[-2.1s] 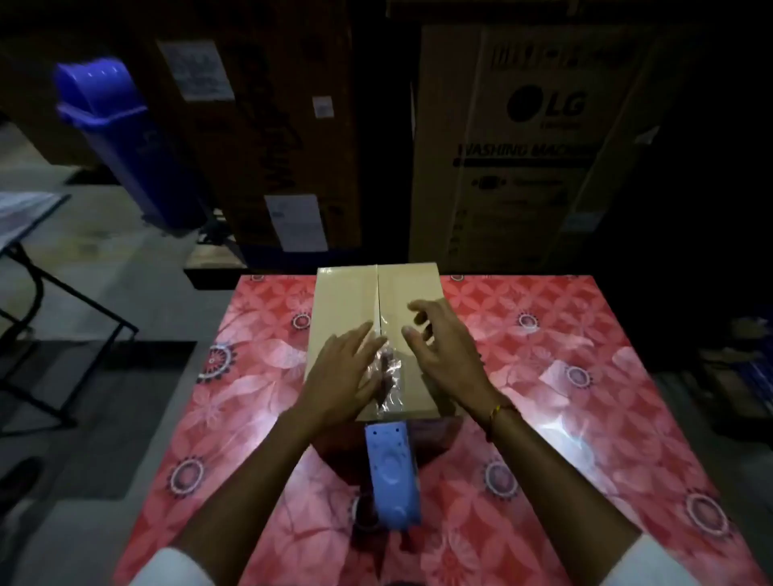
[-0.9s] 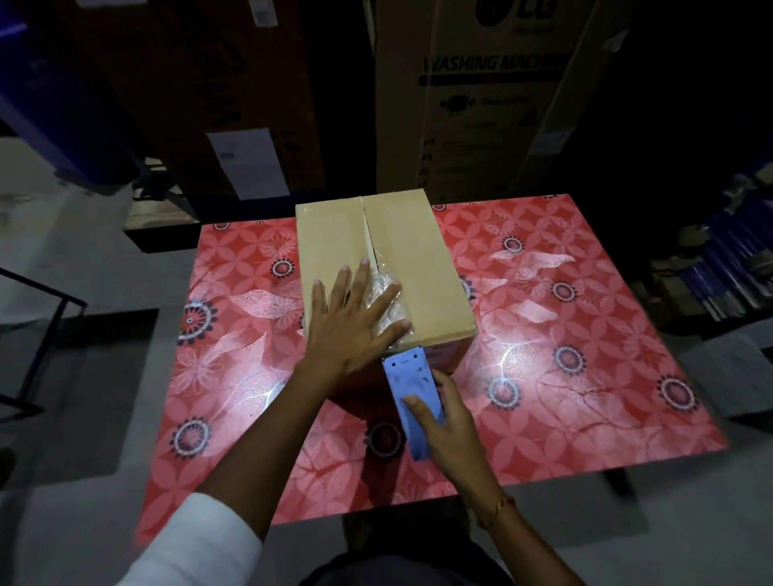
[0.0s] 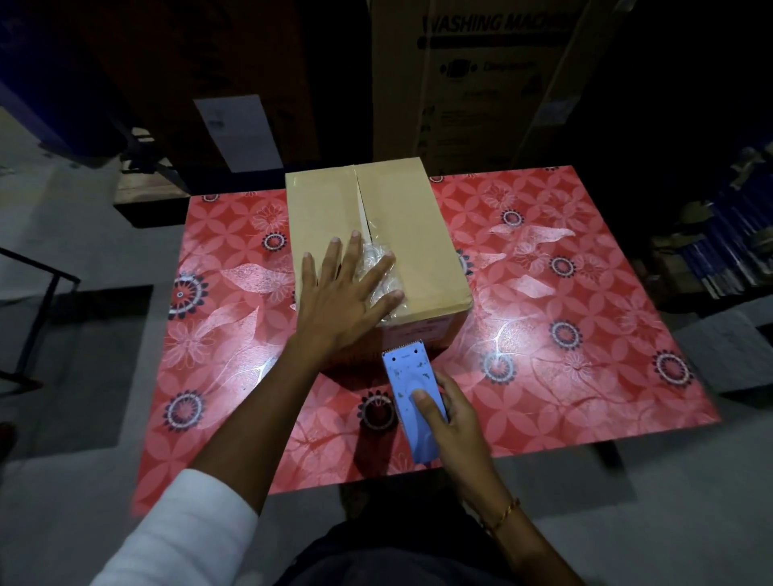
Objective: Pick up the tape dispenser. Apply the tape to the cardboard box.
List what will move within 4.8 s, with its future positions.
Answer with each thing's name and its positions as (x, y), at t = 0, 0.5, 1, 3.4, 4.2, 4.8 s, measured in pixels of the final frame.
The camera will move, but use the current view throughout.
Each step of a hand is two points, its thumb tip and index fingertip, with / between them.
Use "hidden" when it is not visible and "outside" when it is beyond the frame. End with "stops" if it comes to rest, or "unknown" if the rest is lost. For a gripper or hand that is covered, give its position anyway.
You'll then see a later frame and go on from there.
blue tape dispenser with clear tape roll: (414, 401) (409, 399) (407, 399) (464, 309) (434, 236) (437, 238)
left hand: (397, 291)/(387, 251) (397, 291)/(387, 251) (398, 292)/(387, 252) (373, 341)/(358, 267) (398, 324)/(361, 268) (397, 333)/(357, 264)
right hand: (417, 392)/(416, 369) (412, 385)/(402, 377) (410, 372)/(399, 386) (470, 267)/(439, 273) (438, 183)/(445, 218) (435, 312)/(472, 270)

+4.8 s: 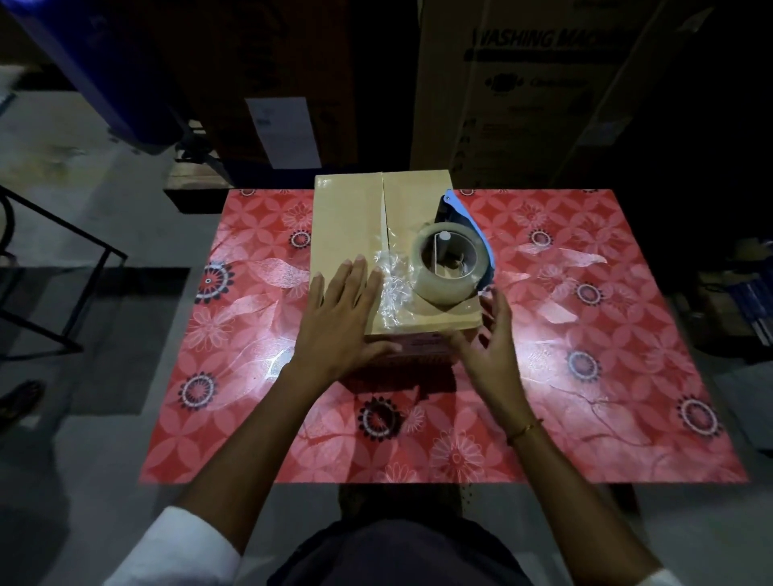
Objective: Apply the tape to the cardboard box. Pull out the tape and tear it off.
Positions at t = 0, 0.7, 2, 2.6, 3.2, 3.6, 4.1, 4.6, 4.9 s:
left hand: (404, 343)/(372, 271) (403, 320)/(366, 265) (394, 282)/(391, 249) (396, 307)/(384, 257) (392, 327)/(368, 259) (396, 232)/(401, 240) (406, 208)/(429, 237) (411, 182)/(423, 225) (413, 210)/(424, 217)
right hand: (443, 327)/(487, 289) (429, 334)/(476, 294) (382, 354)/(403, 299) (408, 327)/(408, 312) (435, 317)/(434, 311) (474, 229)/(490, 218) (466, 238)/(461, 231) (468, 244)/(465, 218) (466, 256)/(468, 225)

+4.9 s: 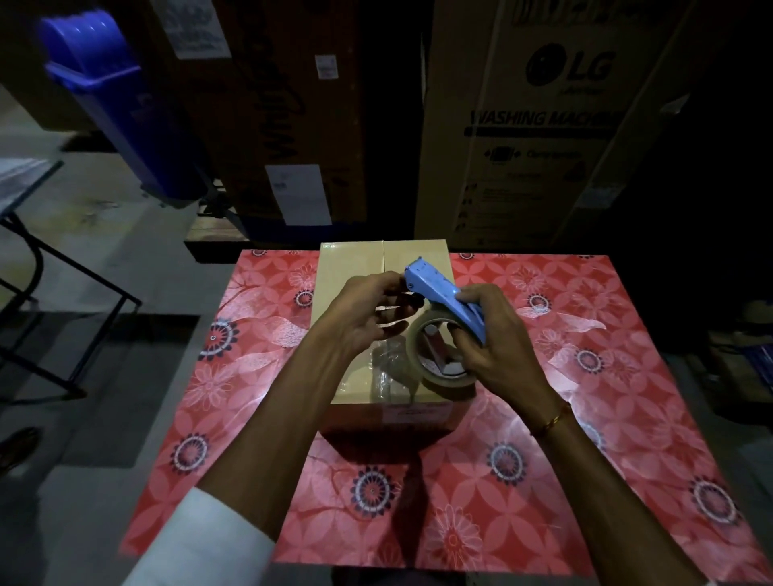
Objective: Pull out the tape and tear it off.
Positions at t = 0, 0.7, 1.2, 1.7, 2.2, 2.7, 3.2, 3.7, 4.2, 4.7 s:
blue tape dispenser with clear tape roll: (444, 329) (443, 363) (440, 369) (438, 376) (449, 382) (457, 384) (444, 364) (424, 342) (423, 335) (422, 332)
left hand: (407, 285)/(417, 291) (377, 276)/(372, 265) (418, 314)/(419, 300) (420, 299)/(413, 301) (428, 305)/(415, 312) (412, 289)/(402, 292) (402, 266)/(400, 272) (386, 264)/(382, 270) (388, 263)/(381, 273) (381, 268)/(379, 271)
right hand: (458, 329)/(458, 301) (446, 353)/(434, 317) (438, 365)/(422, 347) (450, 354)/(418, 338) (453, 327)/(418, 349) unknown

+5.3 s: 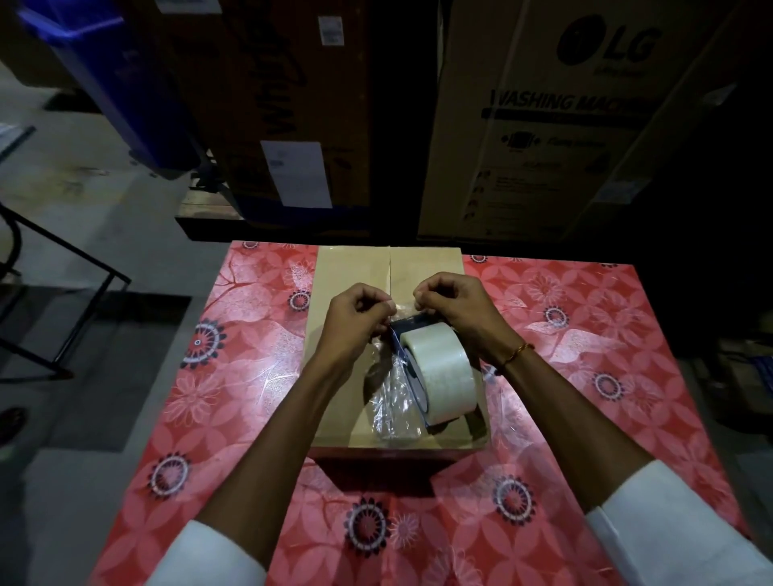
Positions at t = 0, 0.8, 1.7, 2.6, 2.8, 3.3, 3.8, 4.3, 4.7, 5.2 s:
left hand: (389, 308)/(388, 306) (390, 313)/(388, 304) (385, 313)/(390, 306) (386, 309)/(386, 294) (386, 309)/(387, 296) (382, 311)/(392, 293) (375, 294)/(382, 295) (397, 289)/(393, 301) (385, 283)/(391, 301) (393, 305)/(395, 310)
right hand: (420, 295)/(415, 297) (425, 302)/(415, 300) (433, 299)/(412, 300) (403, 289)/(404, 299) (404, 288)/(403, 298) (398, 286)/(400, 298) (404, 282)/(406, 295) (404, 281)/(400, 289) (405, 288)/(403, 294) (409, 288)/(403, 285)

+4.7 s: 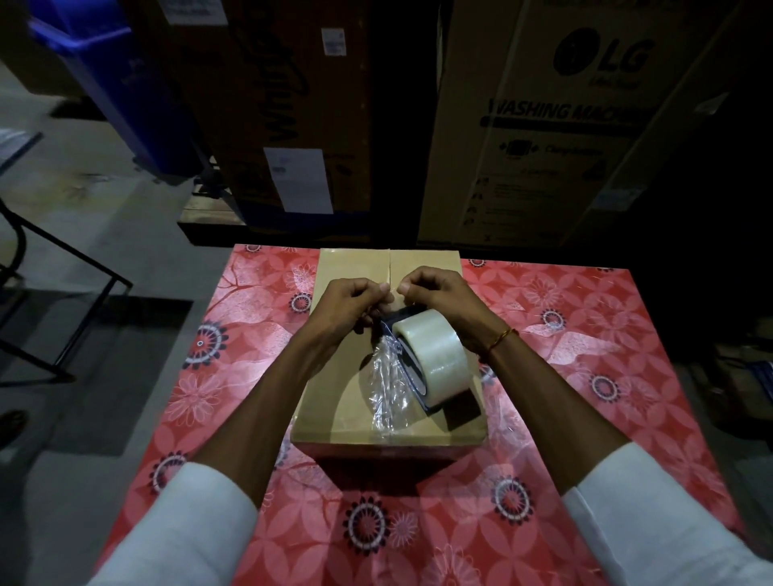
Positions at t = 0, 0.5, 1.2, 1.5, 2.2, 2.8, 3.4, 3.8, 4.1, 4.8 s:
blue tape dispenser with clear tape roll: (428, 355) (429, 354) (427, 354) (426, 353) (426, 352) (426, 360) (427, 370) (500, 379) (577, 403) (589, 445)
left hand: (385, 284)/(391, 302) (393, 305)/(395, 310) (392, 288)/(399, 308) (377, 296)/(387, 301) (362, 294)/(370, 303) (394, 315)/(372, 305) (407, 305)/(416, 324) (473, 313)/(487, 329) (565, 351)/(573, 373) (575, 429)/(560, 425)
right hand: (405, 288)/(403, 294) (408, 288)/(403, 286) (404, 290)/(402, 294) (406, 288)/(401, 293) (431, 308)/(425, 303) (436, 357)/(423, 338) (443, 358)/(446, 321) (514, 368)/(516, 336) (590, 394)/(599, 367) (602, 438)/(609, 415)

